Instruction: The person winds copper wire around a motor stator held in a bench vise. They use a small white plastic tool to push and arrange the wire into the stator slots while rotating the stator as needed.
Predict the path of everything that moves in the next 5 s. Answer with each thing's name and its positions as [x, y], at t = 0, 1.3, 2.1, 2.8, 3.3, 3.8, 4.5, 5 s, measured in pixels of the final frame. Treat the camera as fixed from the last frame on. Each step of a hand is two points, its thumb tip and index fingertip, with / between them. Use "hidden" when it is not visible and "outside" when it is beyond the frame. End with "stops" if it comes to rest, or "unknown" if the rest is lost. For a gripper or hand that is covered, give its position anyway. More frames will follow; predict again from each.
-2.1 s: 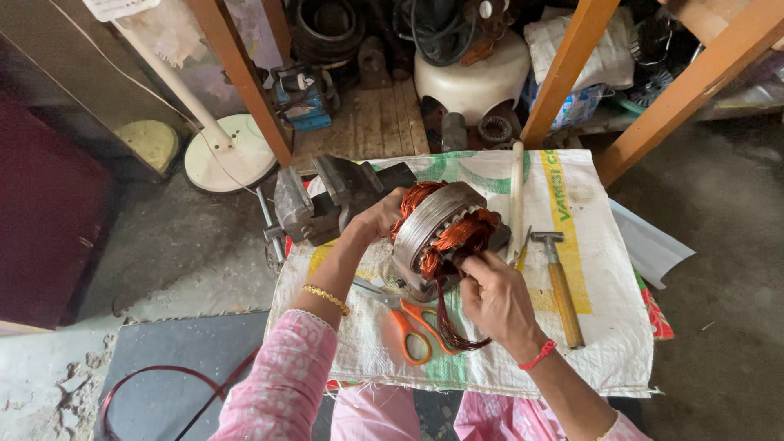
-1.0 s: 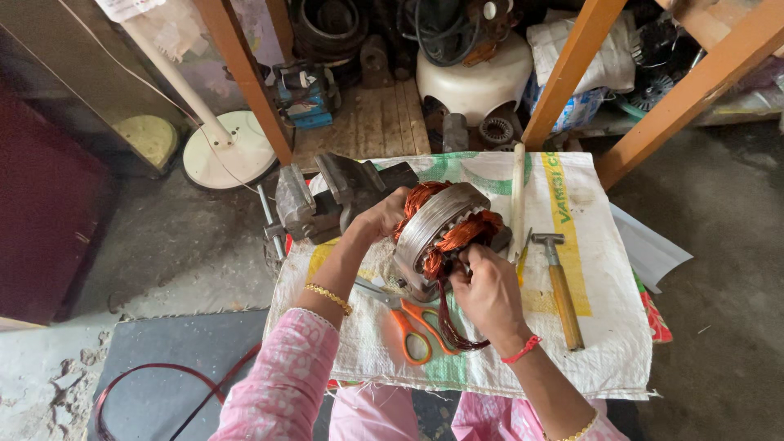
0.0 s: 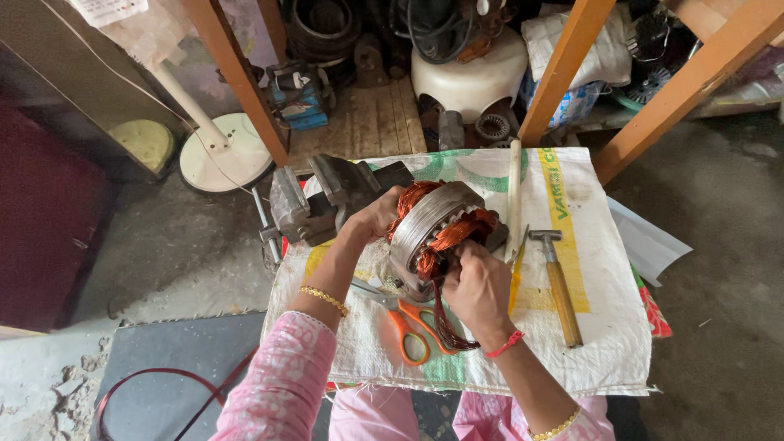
left hand: [426, 231]/[431, 213] [421, 219]/[420, 196] [432, 219]/[440, 199] [421, 225]/[414, 200] [415, 228]/[407, 200] [402, 219]/[397, 218] [408, 219]/[402, 225] [405, 221]/[392, 211]

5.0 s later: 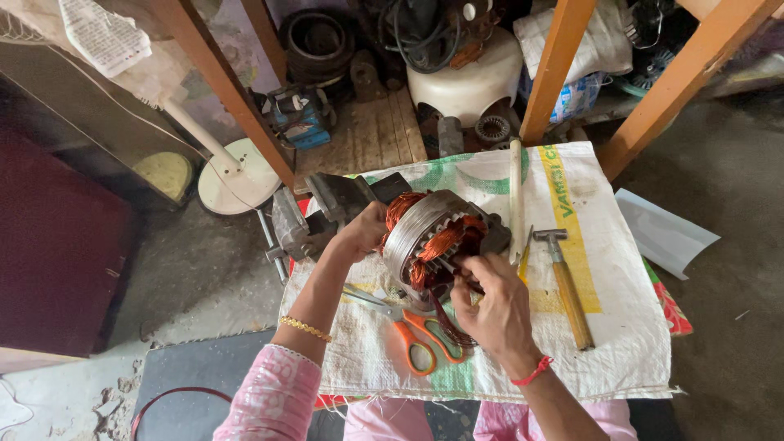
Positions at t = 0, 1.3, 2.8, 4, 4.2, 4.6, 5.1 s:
small white plastic tool: [447, 265] hidden hidden [516, 285] stops
left hand: [405, 229]/[393, 220] [409, 230]/[395, 219] [411, 227]/[398, 216] [405, 245]/[409, 236] [401, 240]/[402, 221] [404, 236]/[402, 216] [409, 233]/[399, 218]
right hand: [461, 281]/[462, 267] [457, 268]/[458, 261] [433, 253]/[426, 247] [433, 256]/[430, 246] [431, 265]/[428, 247] [441, 261]/[434, 253] [465, 280]/[459, 264]

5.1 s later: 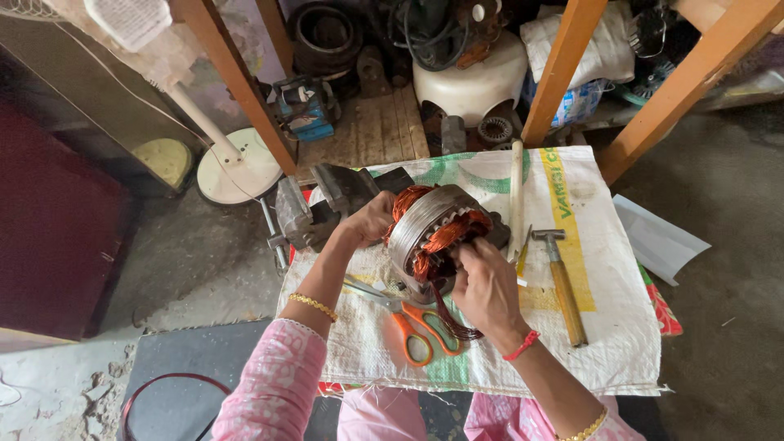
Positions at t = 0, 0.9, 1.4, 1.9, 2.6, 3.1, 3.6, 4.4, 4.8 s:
left hand: [410, 226]/[401, 211] [409, 226]/[403, 206] [410, 228]/[401, 210] [407, 216]/[400, 206] [415, 222]/[407, 202] [414, 221]/[404, 202] [411, 220]/[404, 200] [415, 229]/[423, 212] [418, 219]/[416, 198]
right hand: [466, 272]/[461, 257] [458, 272]/[453, 256] [459, 271]/[454, 262] [459, 275]/[450, 252] [454, 280]/[444, 260] [452, 275]/[447, 255] [452, 272]/[461, 277] [455, 278]/[451, 257] [461, 275]/[454, 260]

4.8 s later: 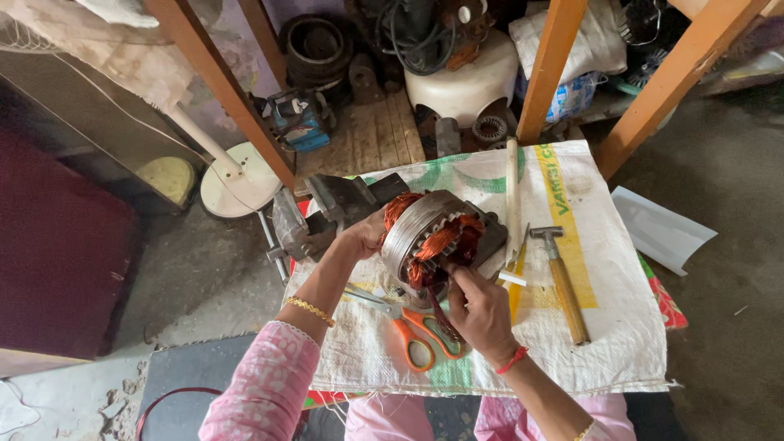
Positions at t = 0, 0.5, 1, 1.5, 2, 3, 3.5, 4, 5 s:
left hand: [413, 225]/[412, 204] [412, 233]/[417, 211] [415, 228]/[414, 209] [411, 233]/[418, 222] [409, 234]/[415, 225] [413, 234]/[419, 217] [417, 229]/[422, 211] [417, 229]/[421, 207] [418, 228]/[410, 205]
right hand: [455, 280]/[447, 265] [444, 279]/[445, 277] [444, 271]/[436, 262] [449, 279]/[441, 263] [451, 273]/[449, 268] [455, 284]/[445, 262] [456, 281]/[450, 267] [454, 289]/[448, 263] [516, 273]/[518, 273]

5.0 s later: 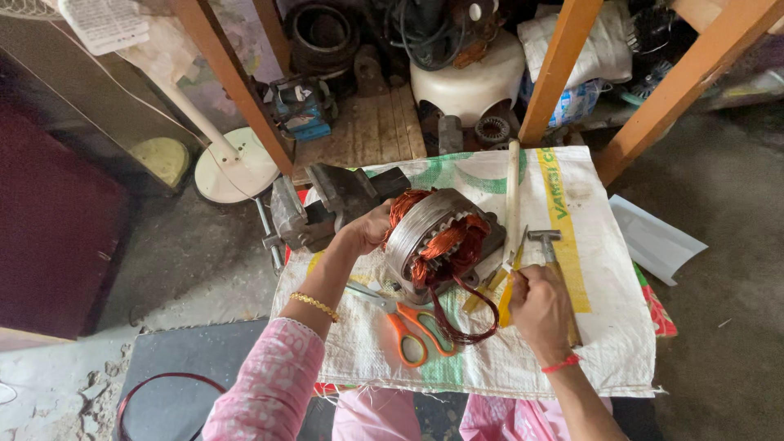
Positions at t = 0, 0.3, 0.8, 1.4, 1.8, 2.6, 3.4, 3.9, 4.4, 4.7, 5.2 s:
small white plastic tool: [508, 268] [457, 263] [448, 259] hidden hidden hidden hidden hidden hidden hidden hidden
left hand: [418, 223]/[411, 200] [419, 220]/[414, 201] [420, 222]/[425, 209] [419, 222]/[416, 205] stops
right hand: [515, 273]/[517, 272] [469, 266]/[469, 263] [461, 265]/[462, 263] [454, 260]/[460, 258] [453, 261]/[458, 260] [458, 271]/[455, 263] [459, 279]/[460, 263] [451, 275]/[454, 263] [467, 272]/[460, 269] [464, 260]/[451, 259] [463, 264]/[448, 259]

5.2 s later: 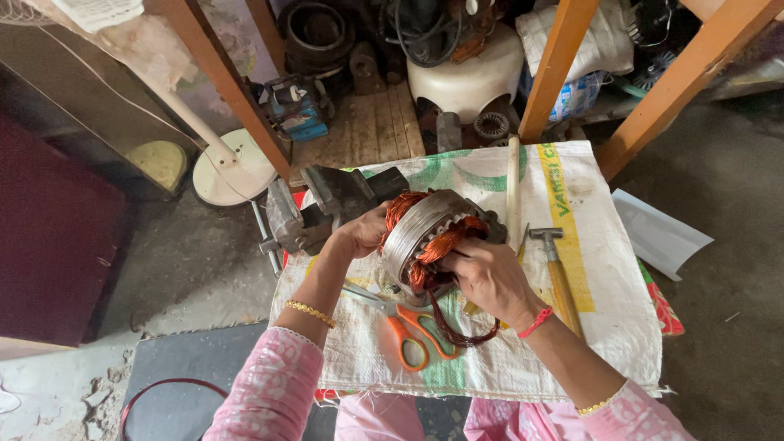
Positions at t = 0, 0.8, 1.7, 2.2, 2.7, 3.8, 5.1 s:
left hand: [414, 227]/[410, 205] [410, 225]/[408, 200] [415, 224]/[414, 200] [412, 222]/[402, 208] [398, 215]/[390, 223] [393, 227]/[391, 219] [397, 179]/[392, 184]
right hand: [461, 268]/[445, 263] [458, 268]/[439, 259] [449, 284]/[452, 267] [438, 283]/[455, 281] [438, 283]/[465, 286] [433, 285]/[454, 275] [449, 280]/[455, 272]

